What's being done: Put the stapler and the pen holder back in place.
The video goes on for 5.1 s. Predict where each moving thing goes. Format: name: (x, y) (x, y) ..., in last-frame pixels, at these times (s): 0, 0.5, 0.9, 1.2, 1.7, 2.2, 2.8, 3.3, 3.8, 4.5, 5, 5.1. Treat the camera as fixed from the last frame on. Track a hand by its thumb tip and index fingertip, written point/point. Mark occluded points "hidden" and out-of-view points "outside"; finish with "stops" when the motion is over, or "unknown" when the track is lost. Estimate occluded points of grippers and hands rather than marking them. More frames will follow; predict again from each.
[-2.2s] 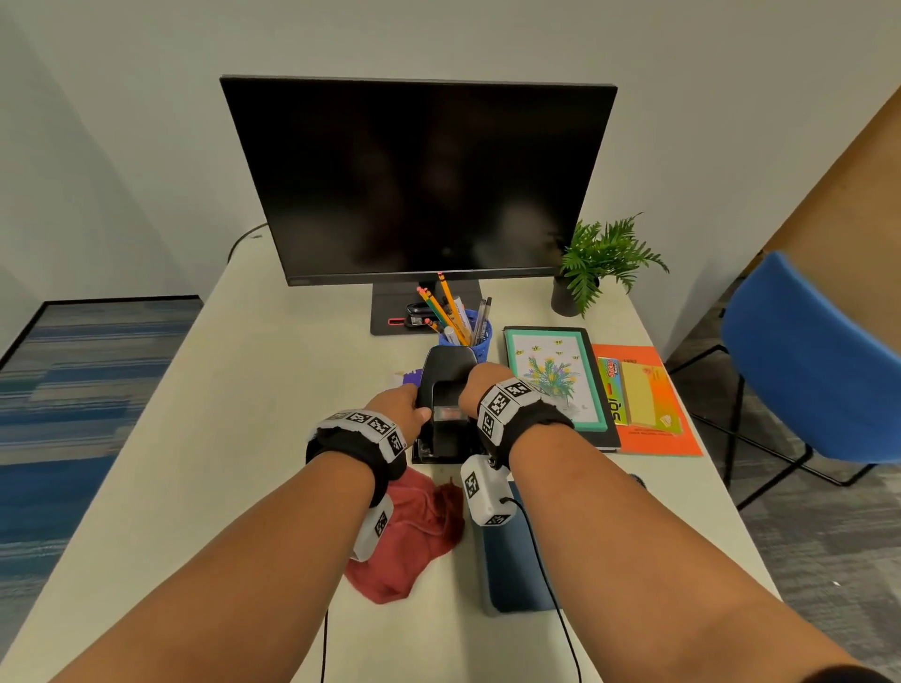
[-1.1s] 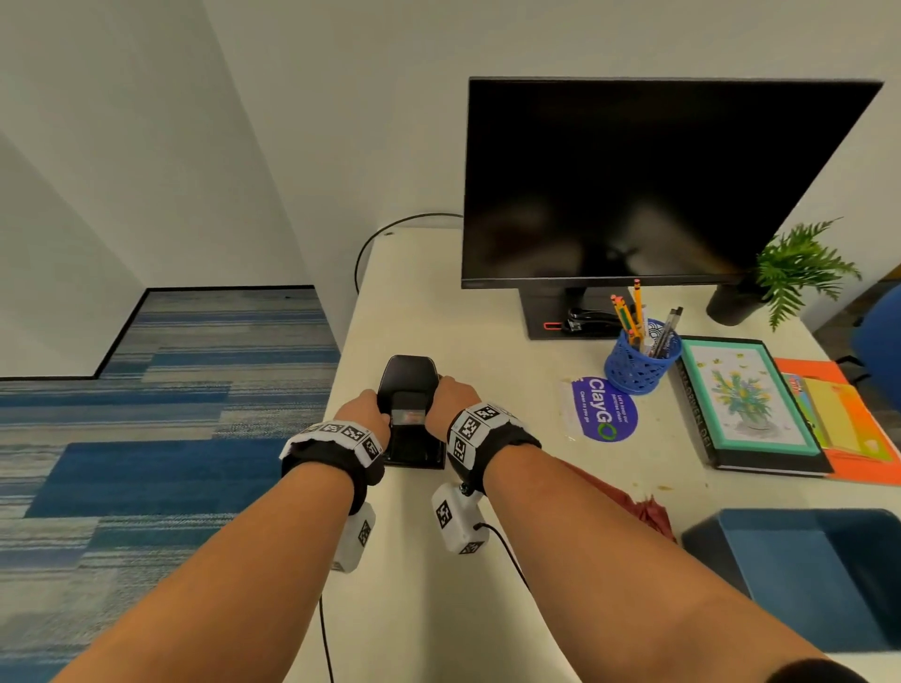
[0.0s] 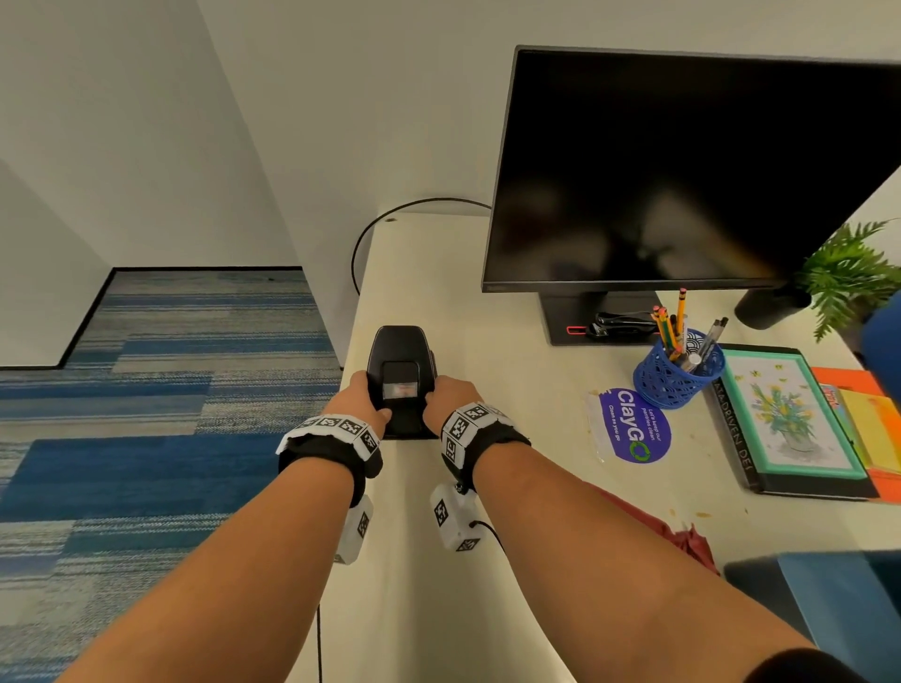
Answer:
black hole punch: (401, 380) (403, 363) (407, 360) (405, 353) (404, 365) stops
blue pen holder with pencils: (676, 373) (676, 373) (676, 373) (676, 373) (676, 373) (673, 374) (660, 378) (541, 362) (482, 371) stops
red cloth: (681, 539) (681, 539) (681, 539) (681, 539) (681, 539) (681, 539) (681, 539) (681, 539) (681, 539) (681, 539) (681, 539) (618, 570)
left hand: (385, 412)/(370, 390) (385, 393)/(370, 366) (398, 403)/(377, 354) (438, 407)/(415, 361) (551, 408)/(525, 368) (640, 397)/(620, 361) (659, 393)/(650, 362) (553, 378)/(541, 351) (492, 385)/(478, 364) (517, 454)/(497, 412) (541, 501)/(531, 461) (552, 508)/(541, 473)
right hand: (432, 401)/(437, 399) (433, 386)/(439, 383) (473, 405)/(478, 398) (533, 407)/(536, 395) (648, 415)/(650, 410) (721, 399)/(719, 388) (692, 390)/(696, 363) (552, 378)/(562, 351) (502, 375)/(520, 355) (558, 455)/(555, 432) (620, 562)/(596, 505) (634, 588)/(619, 526)

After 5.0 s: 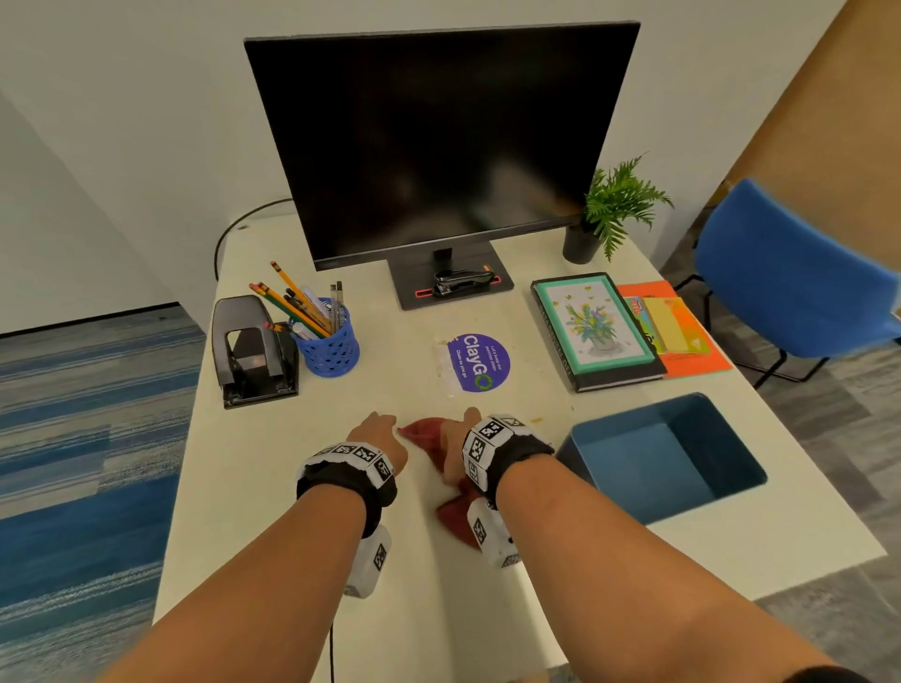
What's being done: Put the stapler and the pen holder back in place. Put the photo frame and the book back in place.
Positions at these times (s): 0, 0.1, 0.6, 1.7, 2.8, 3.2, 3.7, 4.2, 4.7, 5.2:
red cloth: (445, 472) (453, 476) (495, 467) (502, 408) (466, 329) (514, 339) (534, 386) (556, 406) (532, 414) (500, 446)
left hand: (394, 441)/(387, 411) (403, 444)/(397, 419) (434, 468)/(409, 411) (434, 423)/(406, 382) (427, 412)/(408, 363) (429, 410)/(405, 363) (442, 429)/(415, 388) (449, 449)/(421, 406) (430, 452)/(422, 407) (451, 431)/(426, 408)
right hand: (447, 467)/(432, 429) (463, 486)/(455, 442) (512, 474)/(504, 447) (498, 427)/(499, 400) (465, 354)/(457, 326) (496, 375)/(510, 332) (518, 409)/(534, 381) (541, 429)/(543, 414) (498, 451)/(503, 423) (519, 443)/(518, 431)

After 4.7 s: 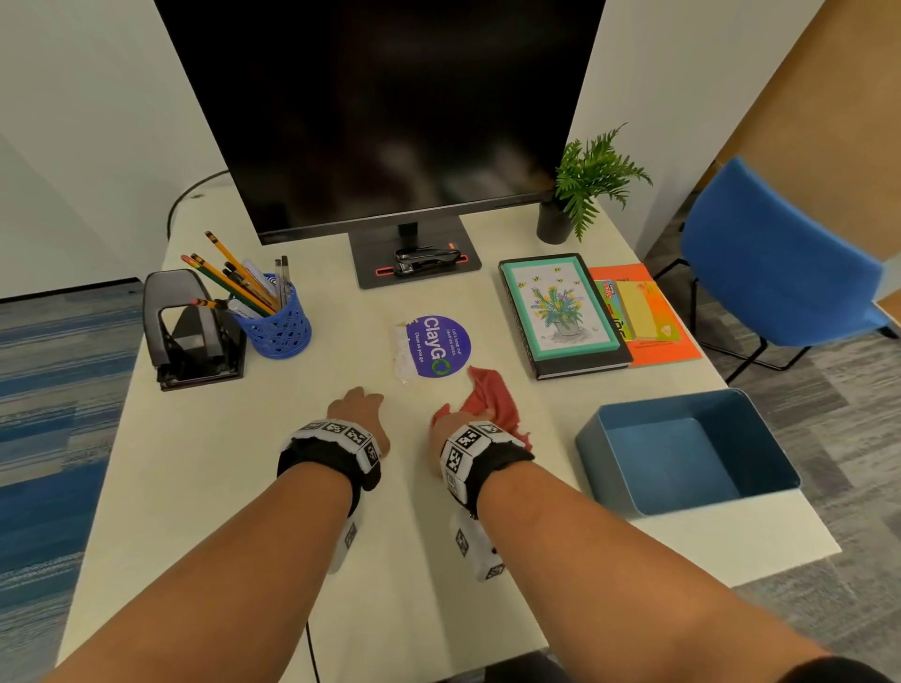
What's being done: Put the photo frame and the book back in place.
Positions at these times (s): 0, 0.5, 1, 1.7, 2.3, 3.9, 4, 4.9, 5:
red cloth: (490, 403) (452, 436) (439, 458) (440, 481) (447, 492) stops
teal photo frame with flower picture: (560, 307) (560, 307) (560, 307) (560, 307) (560, 307) (536, 304) (520, 301) (395, 299) (390, 295)
left hand: (381, 441)/(376, 393) (403, 419)/(379, 394) (413, 474)/(391, 415) (388, 509)/(394, 426) (394, 476)/(395, 410) unknown
right hand: (449, 441)/(459, 412) (468, 434)/(471, 420) (457, 459)/(463, 446) (470, 460)/(475, 453) (467, 427)/(467, 418) (574, 306)/(571, 305) (564, 302)/(563, 303) (425, 271)/(412, 297) (420, 275)/(408, 293)

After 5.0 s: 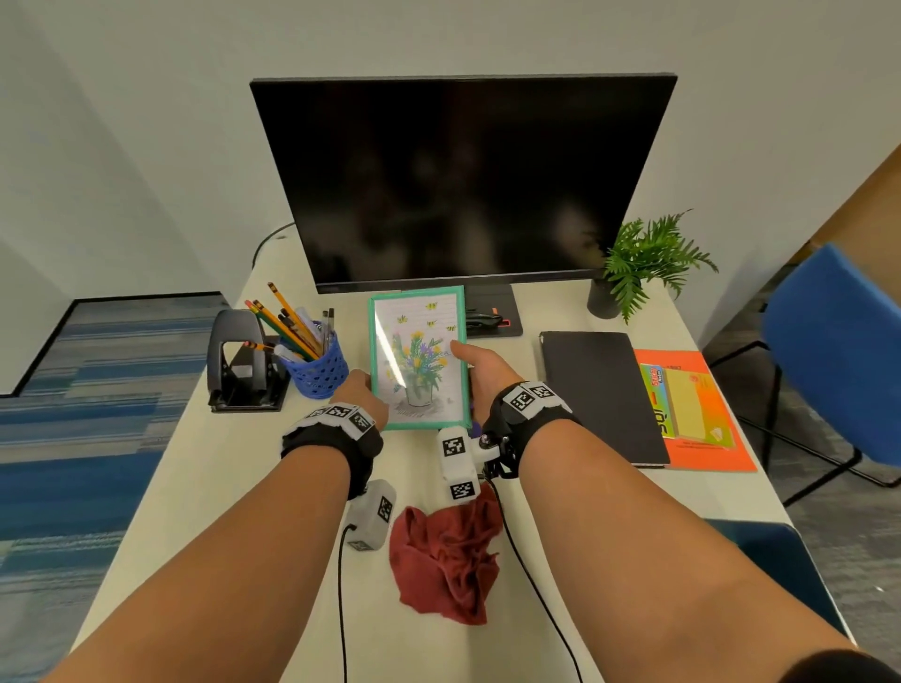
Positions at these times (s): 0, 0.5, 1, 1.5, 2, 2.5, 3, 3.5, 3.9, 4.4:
red cloth: (445, 558) (445, 558) (445, 558) (445, 558) (445, 558) (445, 558) (446, 551) (425, 531) (427, 516) (364, 478)
teal photo frame with flower picture: (420, 358) (399, 339) (392, 331) stops
left hand: (380, 405)/(371, 392) (367, 387)/(362, 370) (363, 380)/(359, 357) (364, 383)/(362, 358) (369, 399)/(359, 364) (397, 434)/(382, 400) (441, 525)/(418, 495) (361, 487)/(364, 481) (404, 541)/(400, 516) (345, 500)/(344, 480)
right hand: (448, 345)/(435, 360) (427, 347)/(421, 346) (423, 358)/(419, 336) (416, 365)/(415, 337) (448, 377)/(452, 359) (460, 416)/(456, 399) (478, 475)/(474, 474) (466, 482)/(466, 470) (429, 547)/(433, 513) (374, 506)/(376, 462)

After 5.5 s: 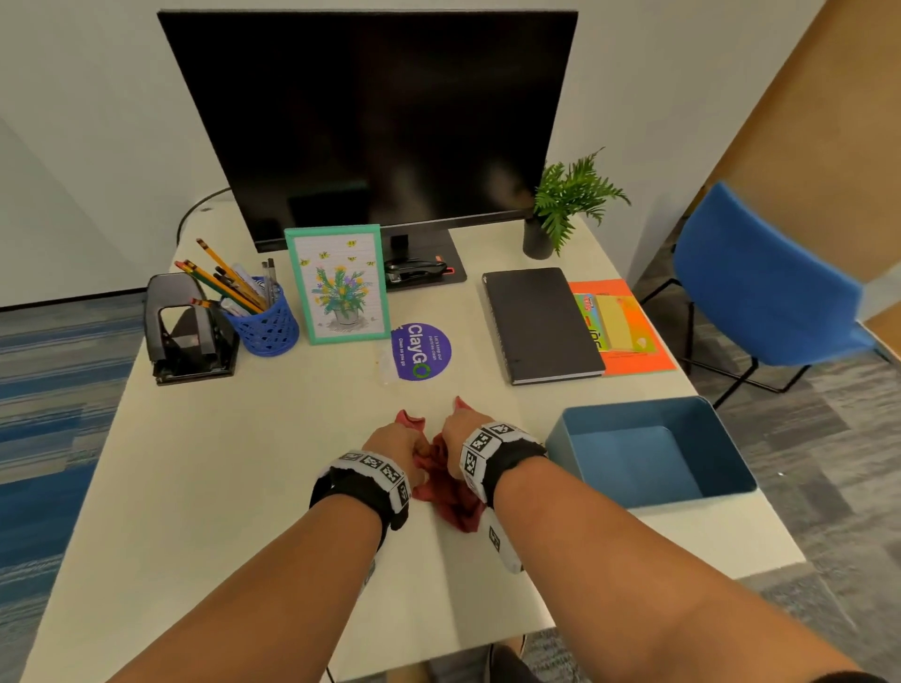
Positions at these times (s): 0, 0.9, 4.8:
red cloth: (445, 475) (465, 473) (465, 473)
black notebook: (541, 324) (541, 324) (452, 338)
left hand: (422, 470)/(424, 454) (469, 377)/(464, 366) (411, 356)/(405, 363)
right hand: (453, 454)/(454, 445) (513, 361)/(523, 367) (538, 322)/(542, 317)

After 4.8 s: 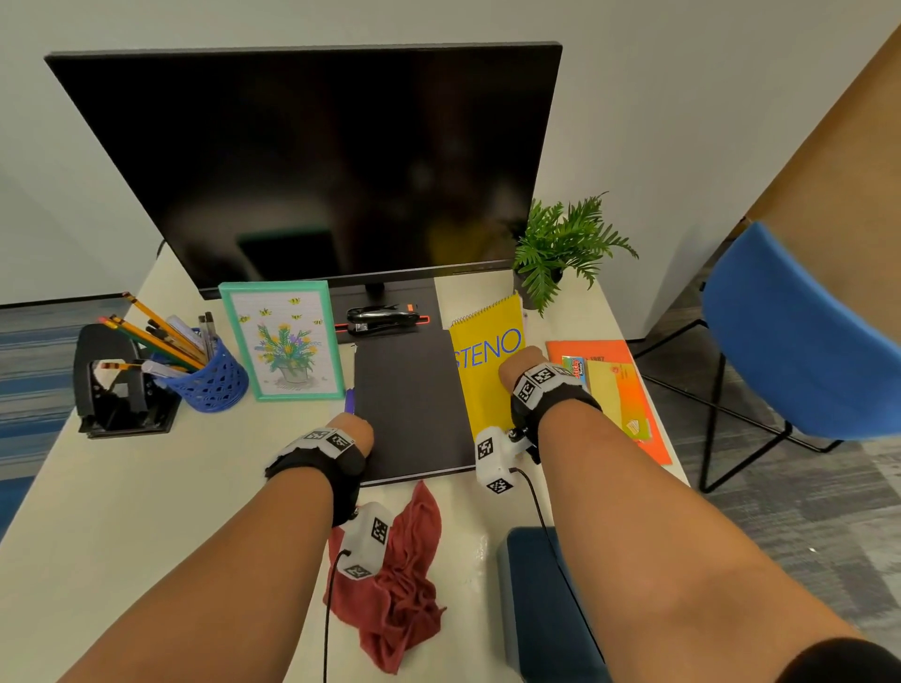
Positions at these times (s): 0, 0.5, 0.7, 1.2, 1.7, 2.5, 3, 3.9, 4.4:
black notebook: (411, 404) (423, 410) (419, 382) (410, 309) (420, 275) (418, 491) (416, 480) (462, 470) (462, 470)
yellow STENO notepad bundle: (489, 363) (464, 316) (436, 363) (434, 391) (433, 353) (428, 409) (424, 403) (432, 396) (432, 396)
right hand: (508, 397)/(517, 387) (497, 301)/(500, 285) (484, 326)/(486, 323) (471, 391)/(477, 386) (462, 362)/(464, 327) (472, 413)/(483, 405) (474, 416)/(479, 405) (552, 395)/(555, 384) unknown

